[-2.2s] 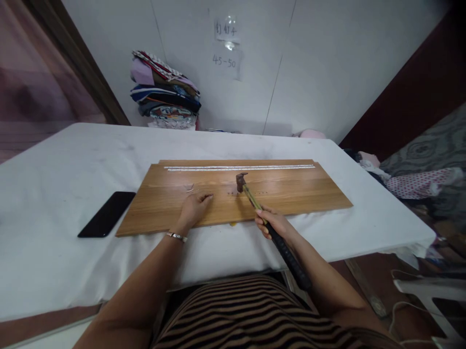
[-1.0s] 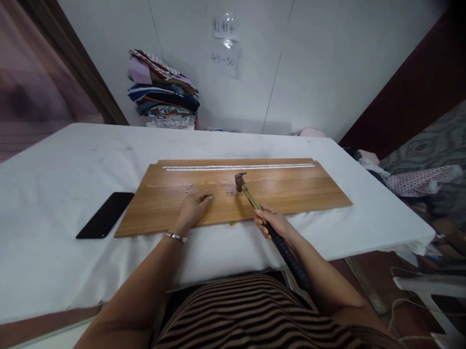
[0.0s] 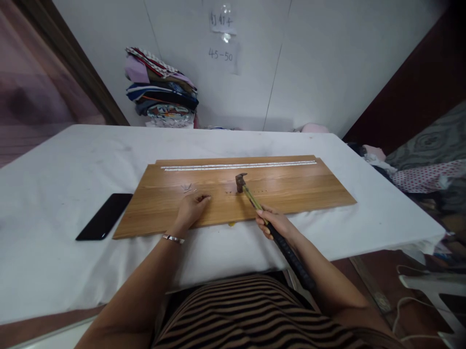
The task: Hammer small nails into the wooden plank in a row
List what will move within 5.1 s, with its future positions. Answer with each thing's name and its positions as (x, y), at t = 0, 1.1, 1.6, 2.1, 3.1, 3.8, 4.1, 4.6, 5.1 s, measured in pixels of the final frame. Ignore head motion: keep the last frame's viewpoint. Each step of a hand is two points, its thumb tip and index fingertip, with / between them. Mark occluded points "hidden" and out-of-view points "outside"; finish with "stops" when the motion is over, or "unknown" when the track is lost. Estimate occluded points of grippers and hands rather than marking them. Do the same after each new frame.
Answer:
claw hammer with yellow and black handle: (269, 225) (281, 208) (281, 208) (281, 210) (278, 219) (277, 221) stops
left hand: (209, 198)/(210, 199) (243, 189)/(244, 191) (243, 190)/(243, 194) (243, 193)/(242, 196) (223, 202)/(220, 202) (225, 202)/(223, 205) stops
right hand: (256, 210)/(260, 214) (275, 205)/(268, 199) (275, 205)/(269, 198) (273, 207)/(267, 199) (268, 214)/(263, 208) (266, 215)/(261, 209) stops

